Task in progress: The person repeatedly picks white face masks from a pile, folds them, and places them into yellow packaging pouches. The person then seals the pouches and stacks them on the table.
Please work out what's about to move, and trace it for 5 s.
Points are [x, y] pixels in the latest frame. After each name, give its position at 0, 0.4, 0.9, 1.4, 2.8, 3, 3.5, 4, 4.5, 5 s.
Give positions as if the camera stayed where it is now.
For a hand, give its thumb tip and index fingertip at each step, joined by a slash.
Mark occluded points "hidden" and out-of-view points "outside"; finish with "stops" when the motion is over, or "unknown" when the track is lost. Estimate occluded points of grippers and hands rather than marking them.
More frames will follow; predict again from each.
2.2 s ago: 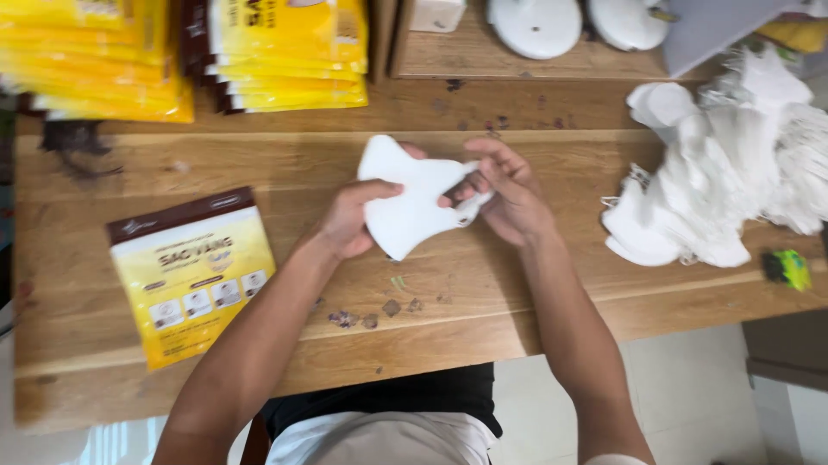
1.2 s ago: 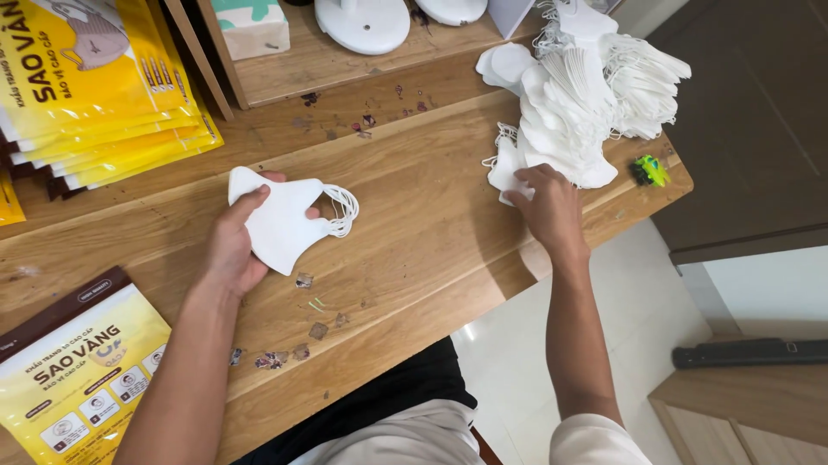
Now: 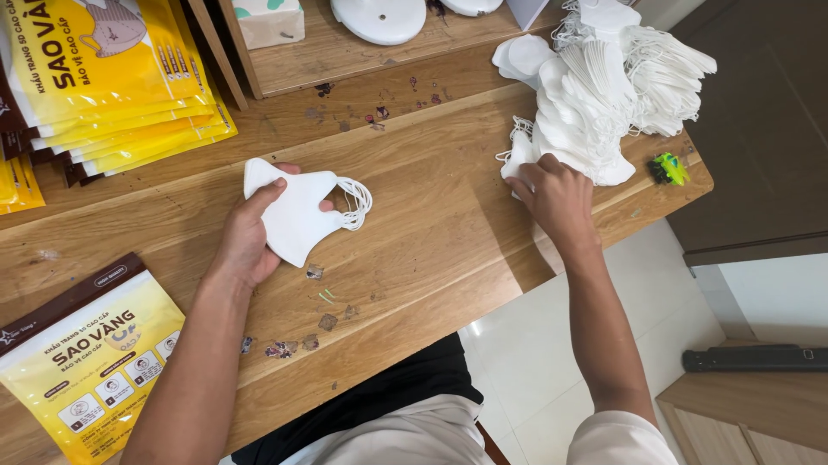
stack of white face masks: [298, 211] [297, 211] [299, 211] [302, 207] [278, 195] [273, 197] [280, 193] [302, 208] [298, 206] [292, 205]
white face mask: [523, 160] [521, 157] [509, 123] [374, 153] [261, 195] [261, 195] [266, 197] [291, 212] [292, 207] [290, 204]
left hand: [287, 185]/[302, 171] [293, 184]/[308, 168] [293, 182]/[308, 168] [286, 172]/[307, 165] [195, 180]/[276, 145] [225, 172]/[271, 148] [278, 211]/[272, 150] [288, 216]/[299, 164] [278, 216]/[304, 158] [285, 191]/[288, 171]
right hand: [510, 181]/[523, 175] [520, 182]/[523, 184] [551, 120]/[555, 110] [425, 147]/[441, 155] [303, 238]/[303, 245] [309, 245]/[310, 253] [312, 252]/[313, 264] [345, 188]/[333, 143] [364, 163]/[350, 143] [487, 132]/[495, 126]

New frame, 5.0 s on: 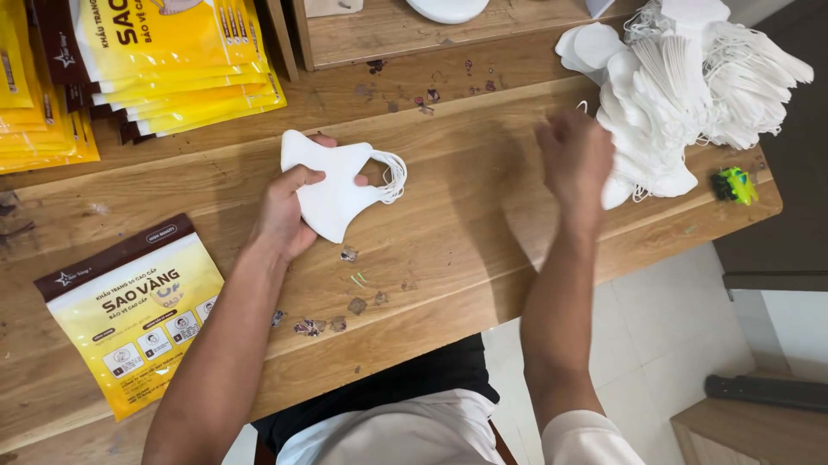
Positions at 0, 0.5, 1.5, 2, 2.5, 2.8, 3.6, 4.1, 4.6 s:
white face mask: [575, 175] [575, 175] [496, 101] [338, 175] [333, 180] [333, 183] [344, 186] [338, 186] [334, 190]
left hand: [327, 169]/[331, 148] [331, 170]/[338, 148] [319, 146]/[337, 148] [272, 133]/[350, 140] [292, 144]/[349, 145] [325, 166]/[341, 149] [325, 184]/[351, 139] [325, 202]/[335, 147] [328, 196]/[343, 154]
right hand: [539, 125]/[548, 119] [574, 185]/[575, 181] [518, 100]/[527, 93] [335, 214]/[331, 214] [337, 224]/[322, 222] [323, 257]/[329, 209] [423, 147]/[410, 126] [388, 164]/[386, 144] [457, 147]/[461, 121]

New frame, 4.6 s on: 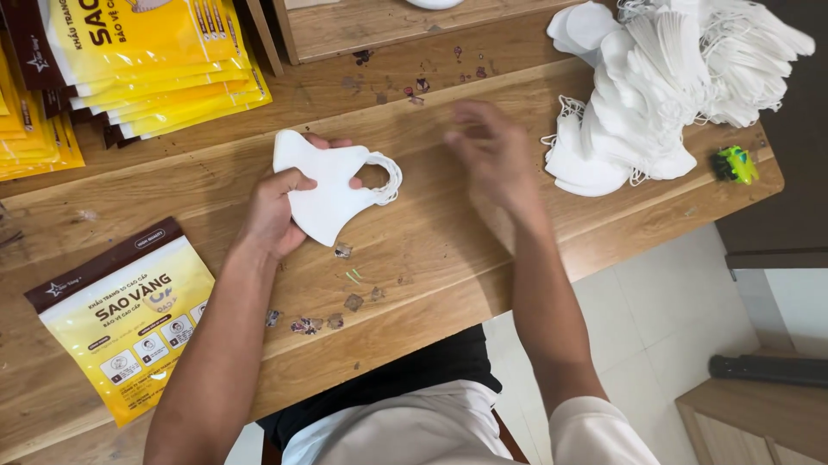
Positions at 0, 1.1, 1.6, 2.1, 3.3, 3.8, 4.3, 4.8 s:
white face mask: [577, 158] [577, 120] [505, 70] [439, 73] [317, 166] [334, 185] stops
left hand: [317, 190]/[330, 147] [319, 184]/[326, 144] [323, 185]/[334, 147] [326, 182]/[337, 147] [317, 158]/[318, 126] [326, 197]/[334, 141] [320, 194]/[331, 143] [325, 207]/[331, 143]
right hand: [447, 135]/[450, 108] [645, 110]/[624, 131] [565, 49]/[581, 23] [485, 76]/[491, 85] [323, 223]/[327, 214] [378, 162]/[387, 149] [401, 139]/[398, 159] [390, 156]/[391, 119]

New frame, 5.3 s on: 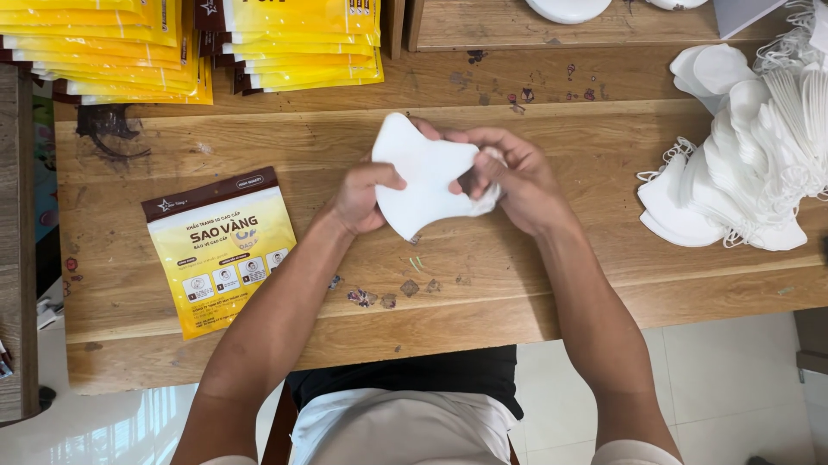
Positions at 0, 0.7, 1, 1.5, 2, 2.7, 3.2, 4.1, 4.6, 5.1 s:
stack of white face masks: [424, 174] [427, 183] [445, 157] [437, 124] [444, 130] [419, 149] [425, 145] [457, 116] [453, 118] [446, 120]
yellow Sao Vang pouch: [221, 252] [221, 252] [221, 252] [221, 252] [221, 252] [244, 261] [241, 224] [328, 203] [112, 263] [164, 282]
left hand: [407, 191]/[446, 132] [412, 193]/[455, 136] [433, 165]/[431, 134] [409, 112]/[409, 98] [426, 127]/[417, 109] [205, 239]/[215, 212] [174, 204]/[184, 205] [356, 229]/[358, 222] [151, 283]/outside [145, 347]/[49, 348]
right hand: [476, 155]/[461, 131] [450, 179]/[448, 176] [471, 157]/[473, 158] [534, 174]/[460, 116] [439, 141]/[448, 120] [416, 158]/[426, 140] [427, 156]/[432, 131] [460, 124]/[464, 112] [456, 131]/[467, 111] [447, 136]/[456, 113]

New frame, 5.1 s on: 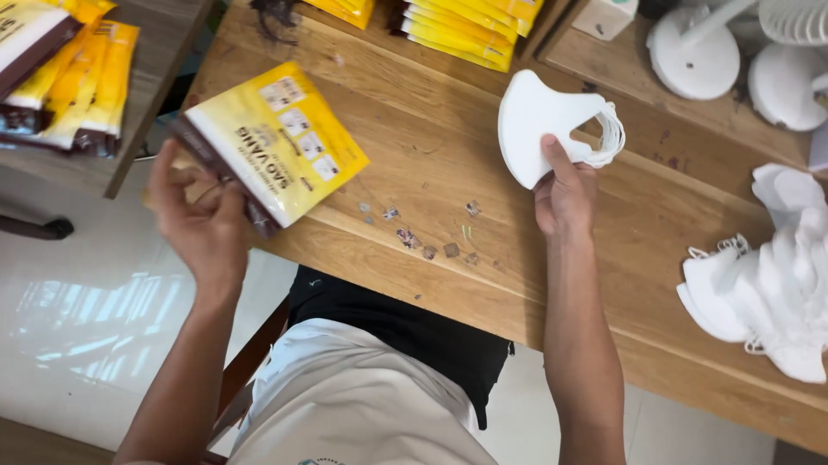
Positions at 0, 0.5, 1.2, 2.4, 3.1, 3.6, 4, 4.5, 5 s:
stack of white face masks: [549, 127] [542, 125] [526, 136] [465, 188] [472, 181] [478, 185] [477, 194] stops
yellow Sao Vang pouch: [269, 145] [345, 163] [321, 148] [387, 134] [408, 137] [417, 143] [416, 155] stops
left hand: [228, 188]/[172, 144] [292, 185]/[319, 189] [356, 183]/[376, 164] [427, 165]/[442, 162] [438, 163]/[459, 153] [449, 169]/[471, 150] [463, 168]/[474, 152] [460, 164]/[460, 172] [467, 164]/[462, 179]
right hand: [545, 138]/[558, 125] [541, 136]/[552, 124] [525, 145]/[534, 129] [468, 196]/[478, 178] [462, 181]/[477, 165] [476, 160]/[483, 154] [480, 161]/[484, 159] [473, 171]/[483, 169] [474, 165]/[483, 171]

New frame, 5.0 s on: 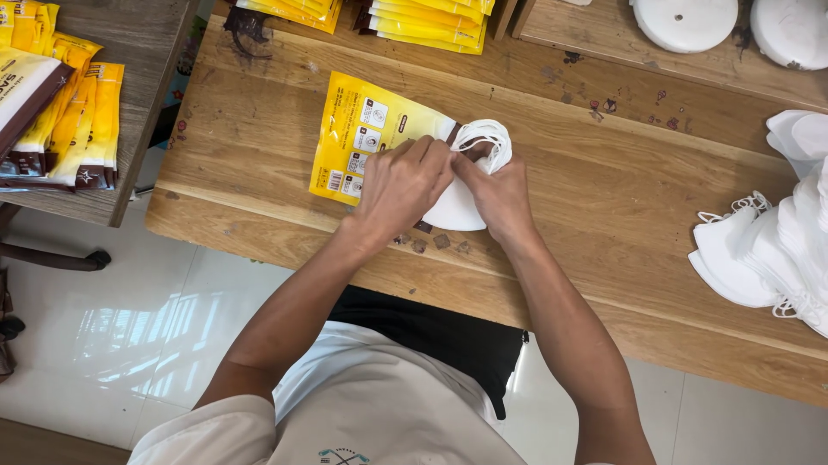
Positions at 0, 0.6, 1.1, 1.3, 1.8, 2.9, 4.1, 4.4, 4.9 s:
stack of white face masks: [459, 185] [449, 170] [443, 167] [445, 169] [443, 175] [452, 184] hidden hidden hidden
yellow Sao Vang pouch: [383, 147] [376, 149] [375, 142] [383, 121] [387, 136] [393, 142] [430, 138] stops
left hand: [439, 152]/[436, 168] [426, 138]/[423, 154] [422, 131]/[415, 140] [437, 134]/[428, 149] [437, 138]/[430, 152] [453, 143]/[446, 155] [407, 166]/[394, 138] [414, 168]/[400, 142] [409, 159]/[396, 134]
right hand: [447, 152]/[458, 157] [445, 168]/[455, 165] [444, 177]/[459, 185] [441, 175]/[455, 183] [459, 156]/[460, 150] [456, 147]/[451, 151] [446, 173]/[449, 170] [445, 163]/[451, 161] [450, 182]/[453, 175]

